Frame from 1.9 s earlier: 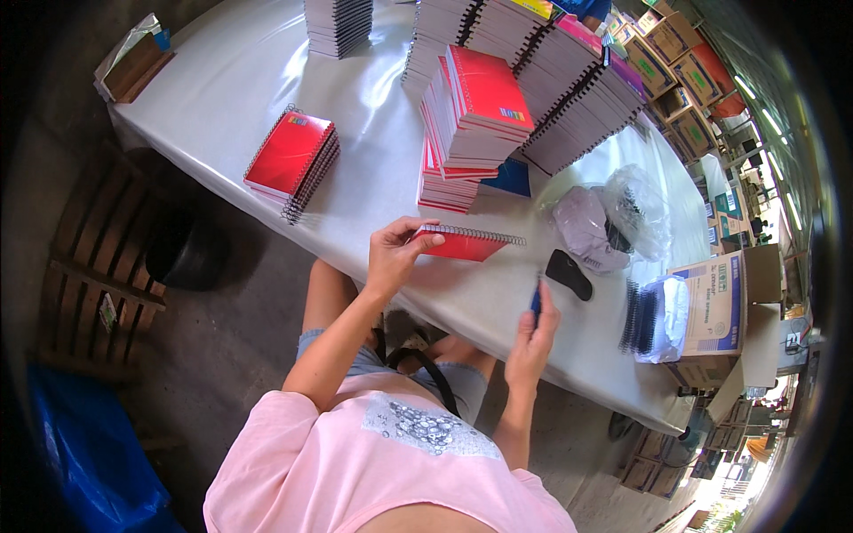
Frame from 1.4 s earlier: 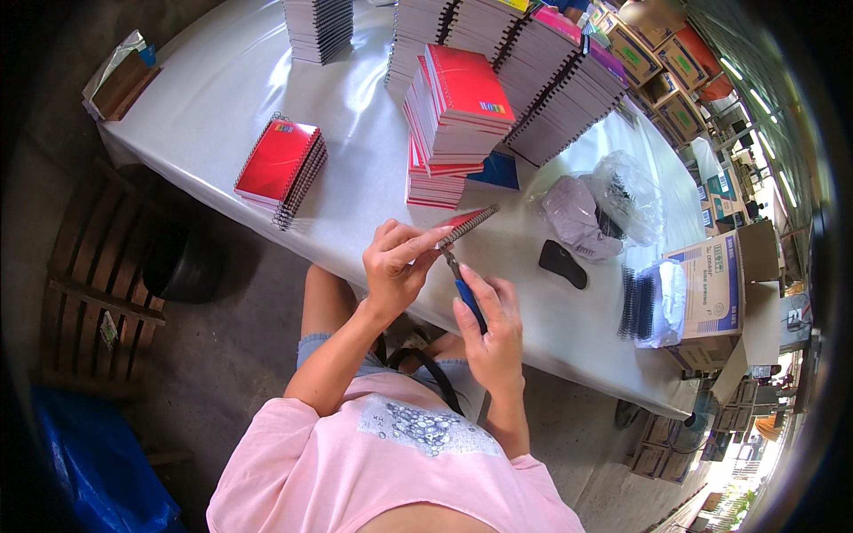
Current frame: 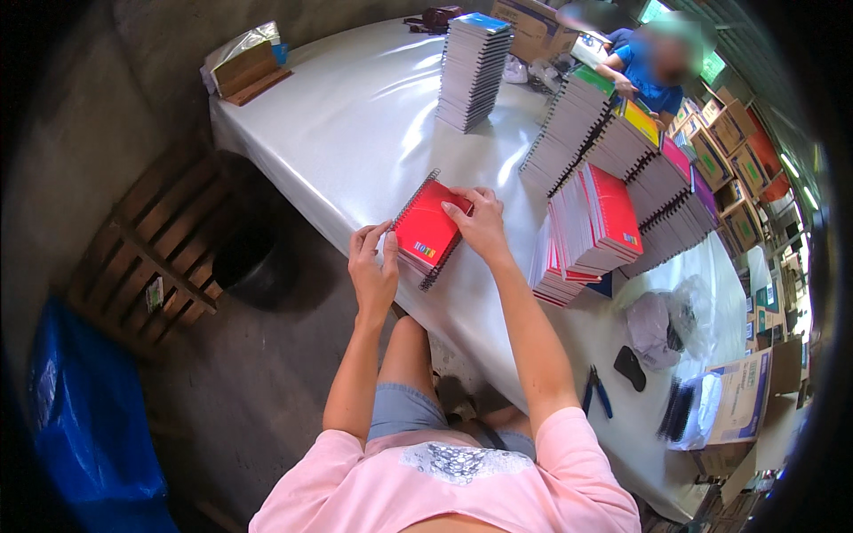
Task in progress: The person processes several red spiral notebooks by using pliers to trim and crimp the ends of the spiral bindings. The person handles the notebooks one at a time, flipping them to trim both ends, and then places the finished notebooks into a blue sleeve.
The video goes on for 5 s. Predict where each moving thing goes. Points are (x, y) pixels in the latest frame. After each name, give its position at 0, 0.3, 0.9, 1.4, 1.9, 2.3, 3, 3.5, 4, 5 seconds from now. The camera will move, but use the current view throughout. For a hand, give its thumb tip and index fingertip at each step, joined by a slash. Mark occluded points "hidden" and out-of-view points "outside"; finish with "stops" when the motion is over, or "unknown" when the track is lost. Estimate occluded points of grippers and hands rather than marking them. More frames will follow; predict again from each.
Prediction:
black rubber pad: (629, 368) (629, 368) (629, 368) (629, 368) (629, 368) (629, 368) (629, 368) (629, 368) (626, 358) (587, 366)
red notebook: (616, 209) (616, 209) (582, 261) (520, 331) (523, 330) (525, 332) (525, 328) (530, 332) (534, 341) (533, 343)
black spiral coil: hidden hidden hidden hidden (680, 380) (585, 363) (584, 360) (572, 363) (575, 382) (563, 367)
left hand: (390, 231)/(386, 219) (362, 236)/(347, 218) (553, 279)/(547, 244) (531, 352)/(540, 329) (549, 351)/(541, 330) (551, 357)/(543, 343) (551, 355)/(544, 336) (554, 357)/(543, 331) (552, 370)/(540, 338) (544, 361)/(532, 321)
right hand: (444, 206)/(454, 190) (528, 194)/(560, 164) (604, 301)/(621, 295) (663, 400)/(673, 395) (678, 389)/(684, 370) (575, 359)/(576, 348) (571, 361)/(575, 349) (570, 363)/(572, 344) (627, 378)/(632, 359) (581, 349)/(575, 340)

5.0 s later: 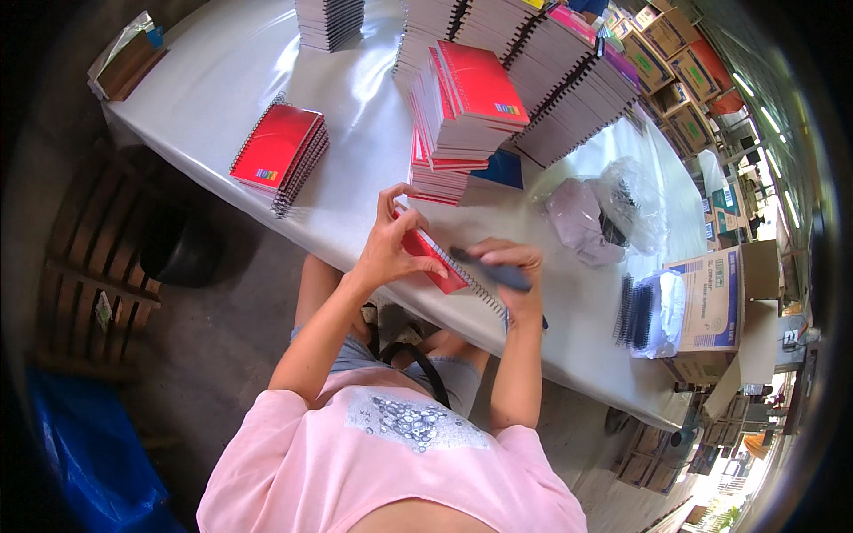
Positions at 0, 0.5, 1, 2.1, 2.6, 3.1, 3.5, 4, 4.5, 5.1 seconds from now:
blue-handled pliers: (544, 321) (544, 321) (544, 321) (439, 293) (503, 288) stops
black rubber pad: (493, 270) (434, 244) (538, 236) (563, 262) stops
red notebook: (429, 253) (429, 255) (433, 254) (435, 214) (384, 201) (341, 124) (266, 151) (287, 138) (273, 141) (273, 141)
red notebook: (482, 84) (482, 84) (482, 84) (482, 84) (482, 84) (482, 84) (482, 84) (482, 84) (482, 84) (504, 71)
black spiral coil: (467, 276) (450, 267) (443, 246) (449, 215) (390, 179) hidden hidden hidden hidden hidden
left hand: (444, 271)/(418, 227) (442, 272)/(402, 201) (424, 239)/(398, 212) (420, 239)/(400, 208) (339, 206)/(323, 184) (234, 193)/(213, 173) (227, 181)/(228, 164) (242, 155)/(259, 143) (222, 170)/(234, 151) (329, 178)/(295, 133)
right hand: (486, 252)/(473, 242) (464, 242)/(451, 228) (539, 257)/(545, 234) (441, 319)/(442, 274) (492, 298)/(510, 272) (376, 100)/(392, 74) (255, 150)/(240, 158) (340, 95)/(321, 109) (321, 101)/(318, 97) (525, 91)/(542, 95)

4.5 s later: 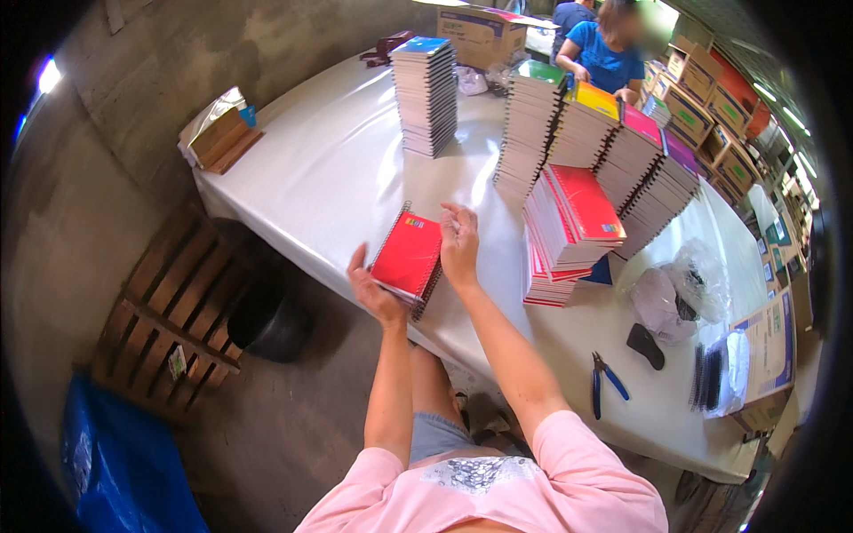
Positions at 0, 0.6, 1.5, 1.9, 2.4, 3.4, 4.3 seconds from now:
black rubber pad: (645, 345) (645, 345) (645, 345) (645, 345) (645, 345) (639, 345) (570, 351)
red notebook: (588, 203) (599, 188) (502, 338) (516, 339) (519, 339) (536, 354) (545, 356)
black spiral coil: hidden hidden hidden (699, 345) (583, 361) (582, 387) (574, 374)
left hand: (353, 270)/(361, 252) (500, 304)/(481, 268) (540, 362)/(525, 334) (548, 355)/(534, 339) (550, 356)/(536, 342) (560, 377)/(540, 349) (560, 374)/(540, 343)
right hand: (448, 216)/(444, 210) (619, 208)/(630, 208) (701, 365)/(702, 362) (690, 362)/(700, 337) (569, 359)/(567, 347) (646, 361)/(650, 342) (584, 362)/(578, 349)

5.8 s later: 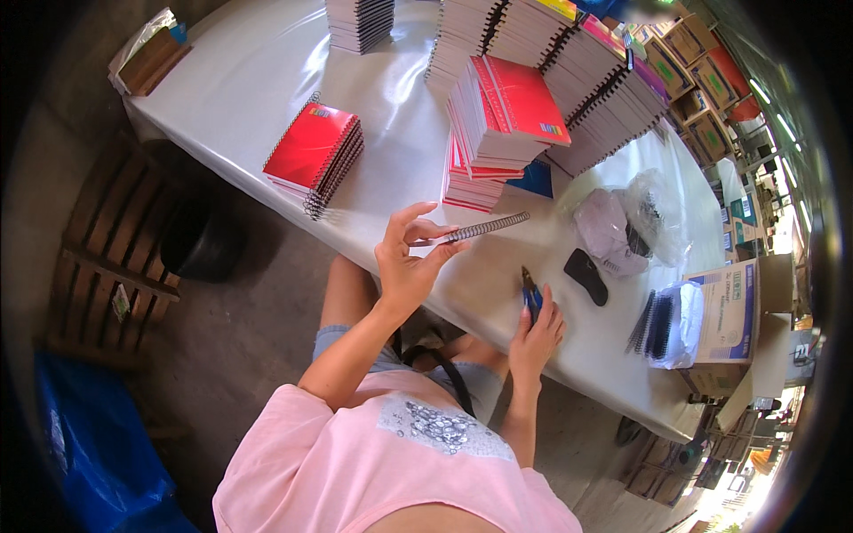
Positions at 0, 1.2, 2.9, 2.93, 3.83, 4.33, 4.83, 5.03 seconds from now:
blue-handled pliers: (532, 296) (533, 300) (559, 307) stops
red notebook: (456, 235) (433, 214) (308, 143) stops
red notebook: (525, 99) (525, 99) (450, 201) (452, 212) (434, 252) (438, 251) (440, 250) (447, 253)
black spiral coil: (482, 228) (438, 185) hidden hidden hidden hidden hidden hidden
black spiral coil: hidden hidden hidden hidden (659, 284) (540, 248) (511, 282) (498, 286)
black spiral coil: hidden hidden hidden hidden (648, 324) (621, 299) (565, 254) (565, 254)
left hand: (462, 245)/(430, 203) (379, 206)/(368, 183) (436, 203)/(437, 177) (439, 216)/(443, 194) (464, 272)/(455, 244) (474, 271)/(460, 253) (475, 275)/(459, 253) (477, 279)/(463, 253)
right hand: (525, 310)/(547, 289) (523, 305)/(543, 286) (516, 252)/(533, 236) (543, 261)/(560, 245) (662, 303)/(670, 266) (538, 266)/(537, 238) (496, 276)/(495, 265) (492, 284)/(487, 271)

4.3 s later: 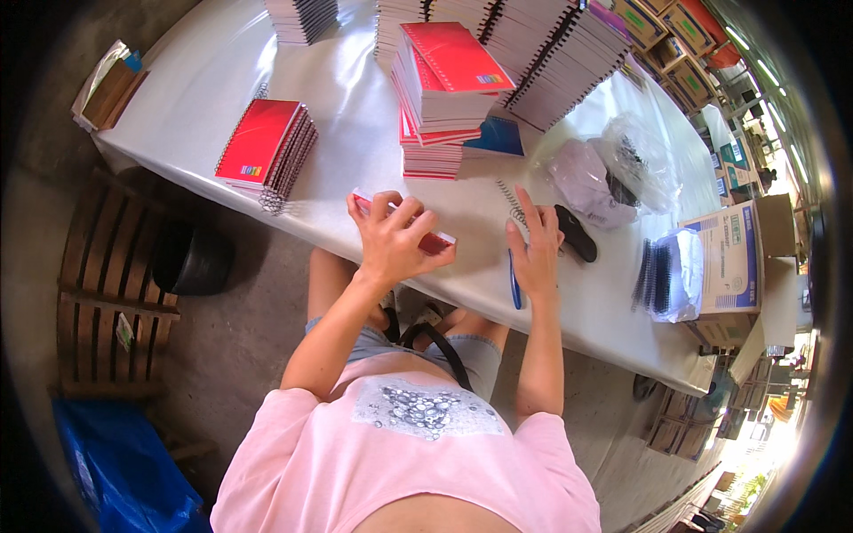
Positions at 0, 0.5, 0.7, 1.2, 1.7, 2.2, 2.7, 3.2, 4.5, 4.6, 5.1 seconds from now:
blue-handled pliers: (514, 284) (514, 284) (514, 284) (514, 284) (514, 284) (514, 284) (514, 284) (514, 284) (484, 267) (466, 265) (442, 277)
black rubber pad: (576, 235) (576, 235) (576, 235) (576, 235) (512, 244) (467, 272) (454, 225) (460, 216) (602, 281) stops
red notebook: (407, 227) (409, 225) (417, 227) (418, 234) (421, 244) (422, 241) (429, 237) (427, 235) (428, 211) (436, 203) (429, 202)
black spiral coil: (514, 209) (485, 249) (474, 255) (474, 277) (475, 282) (494, 292) (471, 255) (446, 242) (450, 202) (455, 198) (445, 196)
black spiral coil: (600, 245) (547, 207) stops
left hand: (447, 242)/(428, 225) (448, 246)/(426, 225) (451, 251)/(432, 225) (450, 257)/(427, 222) (448, 271)/(422, 229) (446, 262)/(423, 227) (443, 250)/(408, 201) (436, 254)/(392, 183) (430, 223)/(370, 171) (427, 224)/(371, 174) (414, 227)/(364, 195)
right hand: (516, 228)/(510, 199) (468, 245)/(466, 233) (466, 253)/(461, 240) (525, 258)/(518, 233) (511, 259)/(505, 236) (484, 254)/(473, 237) (476, 239)/(461, 216) (451, 223)/(435, 199) (480, 276)/(495, 235) (458, 282)/(468, 242) (453, 290)/(447, 259)

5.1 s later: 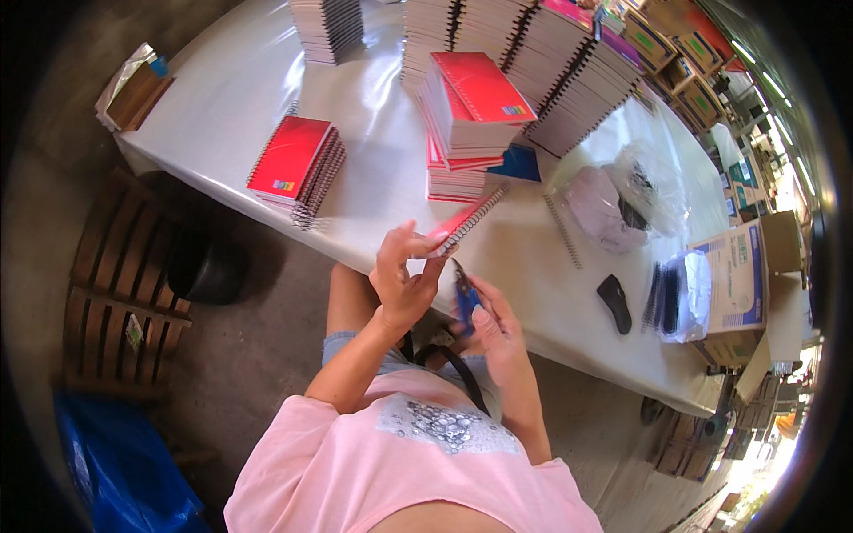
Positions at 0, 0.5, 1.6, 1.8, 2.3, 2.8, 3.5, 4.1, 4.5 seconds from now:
blue-handled pliers: (468, 294) (525, 291) stops
black rubber pad: (614, 302) (614, 302) (614, 302) (614, 302) (614, 302) (614, 302) (614, 302) (615, 299) (496, 279)
red notebook: (458, 225) (380, 213) (296, 152) stops
red notebook: (485, 88) (485, 88) (485, 88) (498, 80) (424, 214) (412, 230) (440, 243) (450, 256) (447, 261)
black spiral coil: (473, 220) (380, 179) hidden hidden hidden hidden hidden hidden hidden
black spiral coil: (564, 232) (564, 232) hidden hidden hidden (510, 241) (495, 266) (492, 298) (505, 307)
left hand: (442, 248)/(400, 216) (312, 220)/(295, 197) (285, 181)/(275, 165) (268, 177)/(250, 163) (409, 221)/(411, 198) (452, 254)/(431, 229) (473, 270)/(447, 238) (469, 279)/(446, 242) (465, 280)/(445, 246)
right hand: (476, 309)/(471, 280) (430, 228)/(445, 189) (535, 72)/(564, 65) (521, 97)/(536, 101) (534, 219)/(547, 197) (515, 247)/(509, 224) (491, 257)/(491, 235) (616, 318)/(624, 294) (496, 281)/(479, 262)

